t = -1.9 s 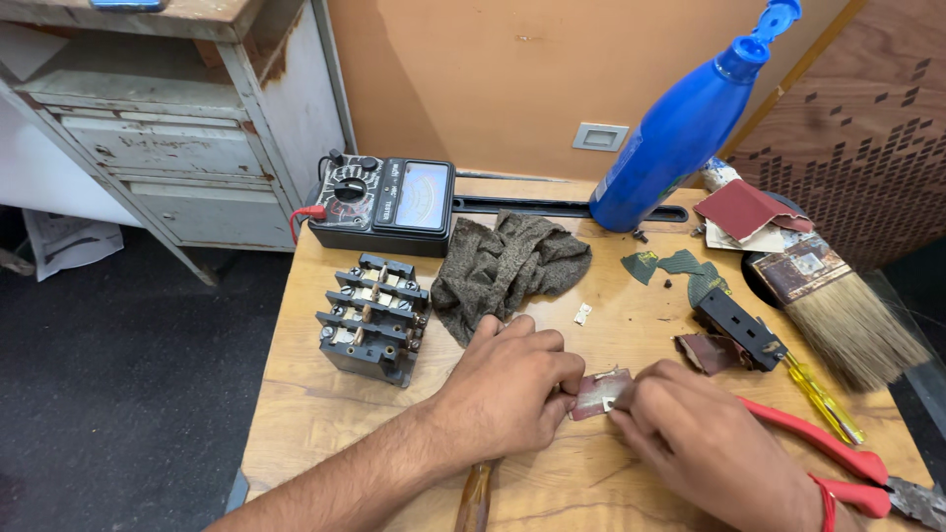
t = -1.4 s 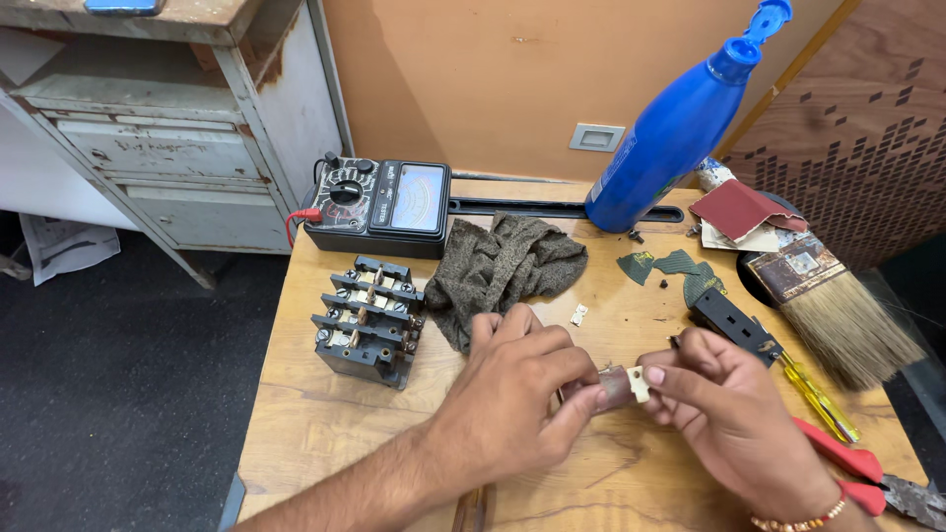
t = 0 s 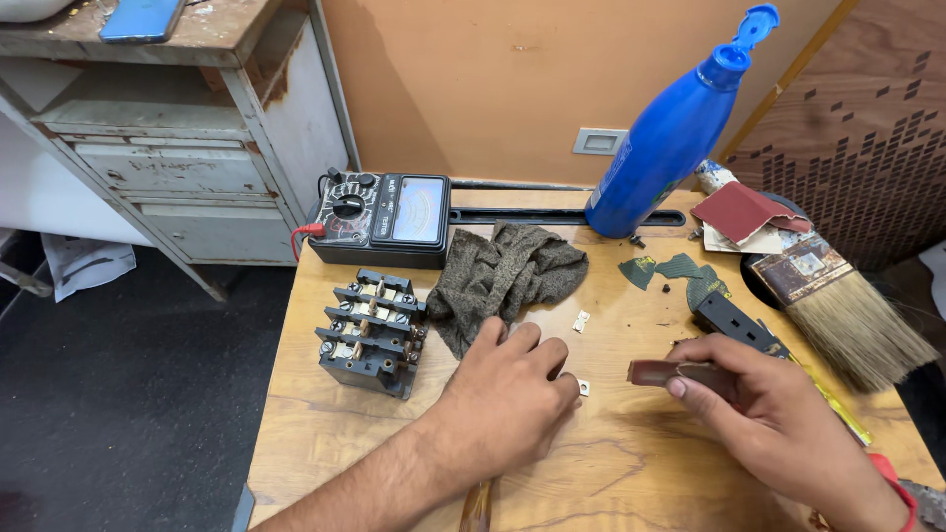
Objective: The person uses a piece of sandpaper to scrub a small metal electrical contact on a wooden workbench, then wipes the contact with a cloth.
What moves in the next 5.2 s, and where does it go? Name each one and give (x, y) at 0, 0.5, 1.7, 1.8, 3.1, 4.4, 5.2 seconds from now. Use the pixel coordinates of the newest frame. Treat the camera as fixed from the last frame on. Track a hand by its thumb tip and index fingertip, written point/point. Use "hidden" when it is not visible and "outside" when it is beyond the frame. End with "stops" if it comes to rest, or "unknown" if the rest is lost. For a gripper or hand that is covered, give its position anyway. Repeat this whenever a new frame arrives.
small maroon sandpaper piece: (673, 375) (676, 392) (694, 335) (694, 337) (657, 350) (668, 334) (650, 355)
small flat metal contact: (582, 387) (582, 393) (680, 348) (680, 351) (635, 351) (638, 338) (636, 351)
left hand: (568, 410)/(555, 401) (566, 405)/(556, 398) (666, 373)/(672, 354) (672, 372)/(675, 354) (624, 358)/(619, 357) (616, 350)/(575, 324) (622, 357)/(602, 340)
right hand: (682, 393)/(680, 371) (673, 405)/(679, 379) (696, 327)/(711, 320) (692, 328)/(707, 321) (651, 339)/(681, 342) (658, 329)/(687, 335) (658, 331)/(688, 335)

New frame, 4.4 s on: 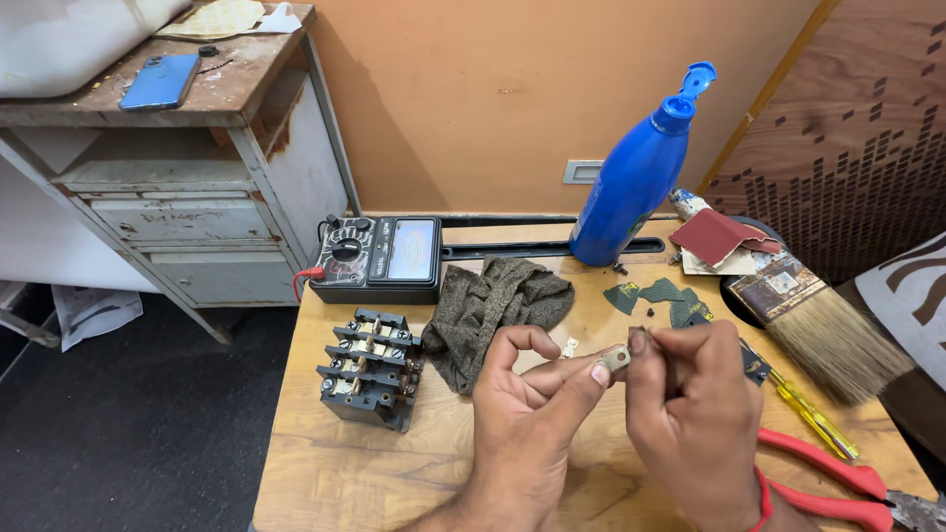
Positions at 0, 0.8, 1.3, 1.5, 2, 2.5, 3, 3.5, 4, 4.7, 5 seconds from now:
small maroon sandpaper piece: (645, 355) (627, 374) (613, 385) (611, 386) (620, 372) (623, 375) (622, 373) (614, 379) (608, 382) (612, 389) (602, 390)
left hand: (595, 371)/(557, 348) (601, 377)/(583, 362) (591, 376)/(574, 364) (590, 376)/(573, 361) (600, 382)/(582, 370) (596, 377)/(580, 366) (591, 370)/(578, 362) (587, 370)/(571, 358) (589, 370)/(574, 362) (597, 379)/(584, 370) (581, 364)/(567, 352)
right hand: (636, 350)/(662, 354) (633, 352)/(660, 355) (615, 363)/(639, 368) (619, 361)/(644, 370) (623, 358)/(647, 365) (626, 356)/(654, 359) (626, 353)/(652, 361) (619, 356)/(645, 366) (616, 354)/(641, 360) (625, 355)/(649, 362) (609, 364)/(638, 368)

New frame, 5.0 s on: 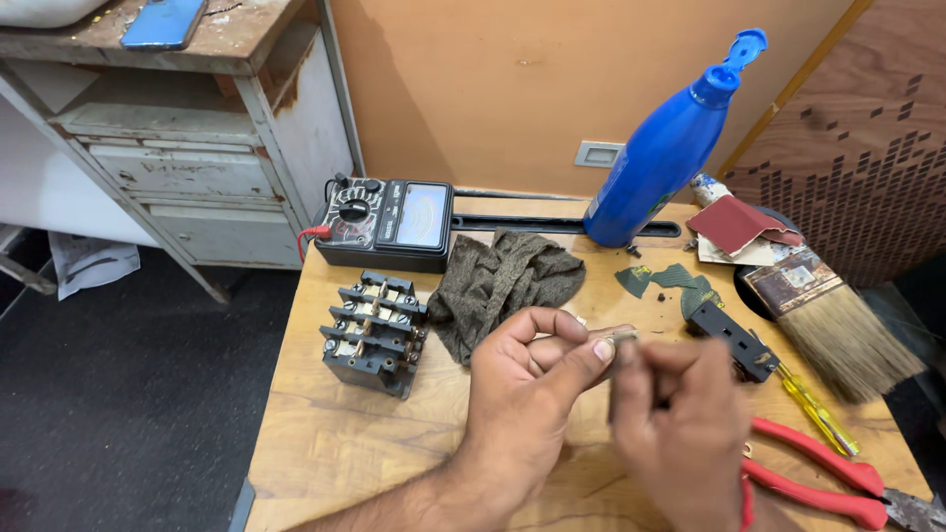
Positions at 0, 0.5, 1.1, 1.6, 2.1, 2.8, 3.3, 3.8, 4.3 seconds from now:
small maroon sandpaper piece: (616, 375) (646, 375) (614, 393) (616, 389) (611, 387) (628, 358) (614, 381) (614, 393) (633, 387)
left hand: (598, 347)/(583, 334) (597, 351)/(579, 341) (598, 360)/(580, 350) (600, 356)/(579, 347) (596, 359)/(575, 349) (603, 359)/(586, 353) (593, 355)/(569, 343) (599, 361)/(576, 350) (605, 360)/(583, 350)
right hand: (626, 349)/(656, 356) (662, 348)/(684, 349) (640, 341)/(675, 340) (637, 344)/(670, 346) (628, 345)/(662, 354) (630, 345)/(657, 358) (628, 346)/(658, 354) (639, 346)/(667, 351) (654, 347)/(688, 351)

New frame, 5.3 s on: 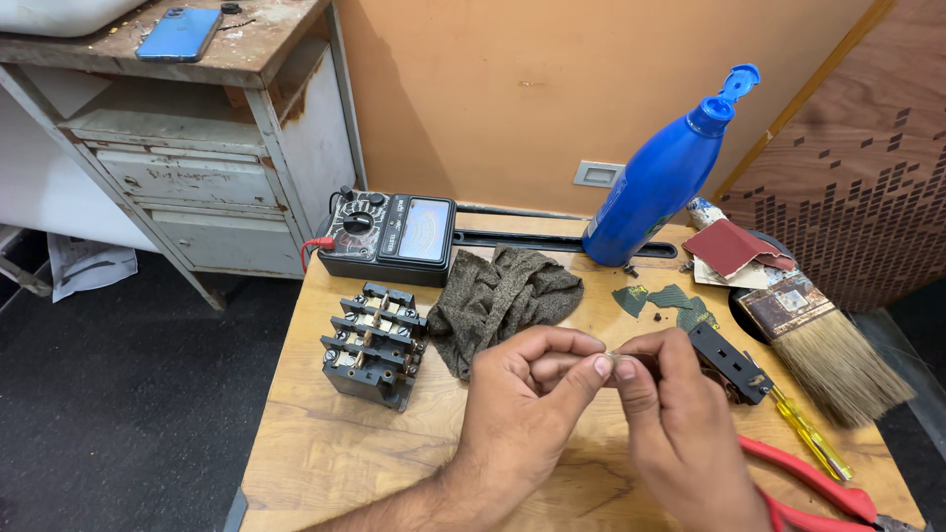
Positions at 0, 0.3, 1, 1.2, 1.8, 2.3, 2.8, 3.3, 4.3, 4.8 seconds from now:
small maroon sandpaper piece: (647, 369) (652, 370) (619, 361) (620, 363) (635, 370) (608, 433) (614, 437) (614, 412) (589, 414) (587, 411)
small flat metal contact: (615, 359) (614, 354) (619, 392) (612, 390) (604, 344) (614, 369) (684, 371) (653, 386) (601, 410) (581, 413)
left hand: (601, 366)/(601, 357) (599, 364)/(601, 358) (605, 370)/(579, 323) (598, 367)/(574, 327) (600, 355)/(597, 373) (598, 382)/(590, 387) (598, 441)/(601, 388) (579, 427)/(584, 421) (520, 459)/(540, 441) (518, 462)/(538, 443)
right hand: (626, 361)/(631, 360) (632, 358)/(631, 366) (626, 359)/(603, 358) (629, 362)/(607, 357) (633, 351)/(618, 354) (668, 377)/(653, 353) (700, 384)/(680, 365) (666, 410)/(670, 393) (641, 461)/(608, 414) (631, 467)/(588, 412)

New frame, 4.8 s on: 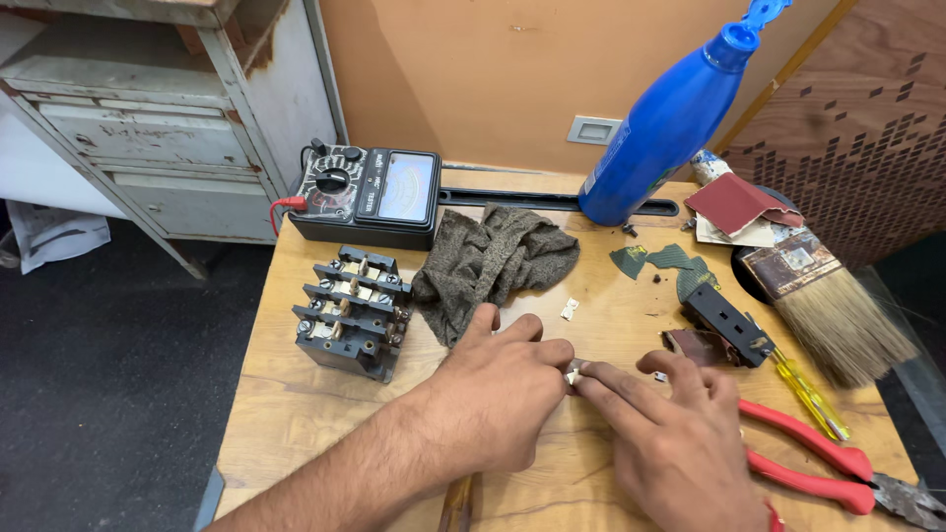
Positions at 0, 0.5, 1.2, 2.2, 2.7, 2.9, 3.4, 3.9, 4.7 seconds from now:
small maroon sandpaper piece: (579, 374) (576, 372) (572, 371) (583, 382) (588, 383) (589, 380) (607, 368) (612, 368) (589, 367)
small flat metal contact: (572, 377) hidden hidden (582, 374) (629, 368) (647, 366) (649, 359) (640, 353) (602, 363)
left hand: (508, 427)/(528, 408) (512, 422)/(537, 398) (509, 429)/(536, 395) (509, 431)/(526, 397) (545, 392)/(546, 390) (555, 376)/(565, 354) (584, 382)/(571, 363) (597, 375)/(594, 335) (553, 379)/(569, 370)
right hand: (622, 429)/(579, 376) (596, 429)/(590, 368) (592, 429)/(594, 366) (612, 383)/(604, 357) (627, 395)/(614, 382) (662, 363)/(649, 340) (666, 367)/(651, 340) (657, 369)/(658, 340) (637, 391)/(619, 386)

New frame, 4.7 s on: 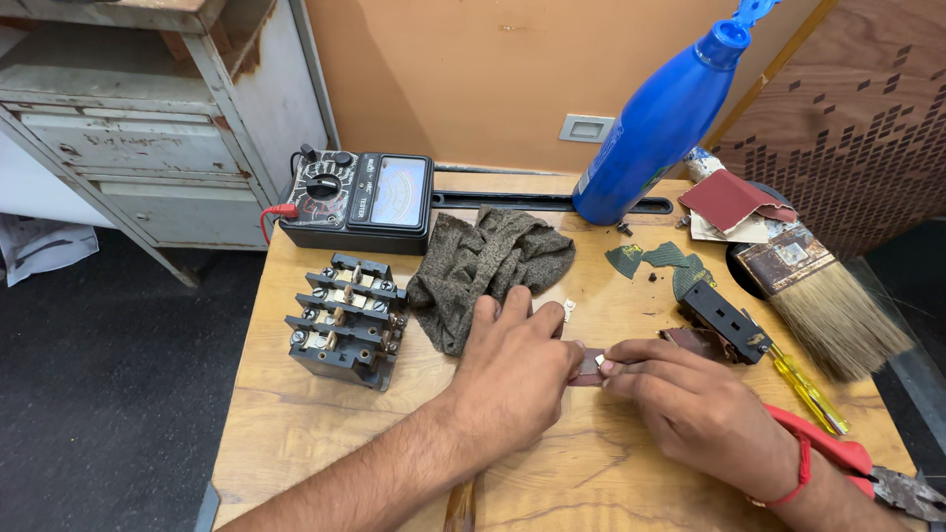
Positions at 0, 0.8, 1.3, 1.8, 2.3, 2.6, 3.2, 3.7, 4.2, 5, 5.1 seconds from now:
small flat metal contact: (602, 364) (603, 369) (599, 378) (588, 374) (582, 370) (589, 364) (582, 370) (574, 382) (574, 385) (580, 364) (596, 353)
left hand: (552, 381)/(568, 371) (557, 375)/(568, 369) (554, 377)/(565, 370) (556, 381)/(571, 375) (567, 383)/(572, 376) (564, 383)/(560, 387) (563, 387)/(560, 381) (559, 388)/(560, 383) (543, 388)/(562, 388) stops
right hand: (637, 390)/(620, 386) (619, 391)/(614, 365) (602, 393)/(615, 377) (591, 388)/(606, 370) (579, 379)/(600, 354) (592, 376)/(604, 354) (591, 390)/(599, 368) (585, 389)/(594, 377) (580, 390)/(592, 376) (591, 393)/(594, 386) (601, 371)/(601, 365)

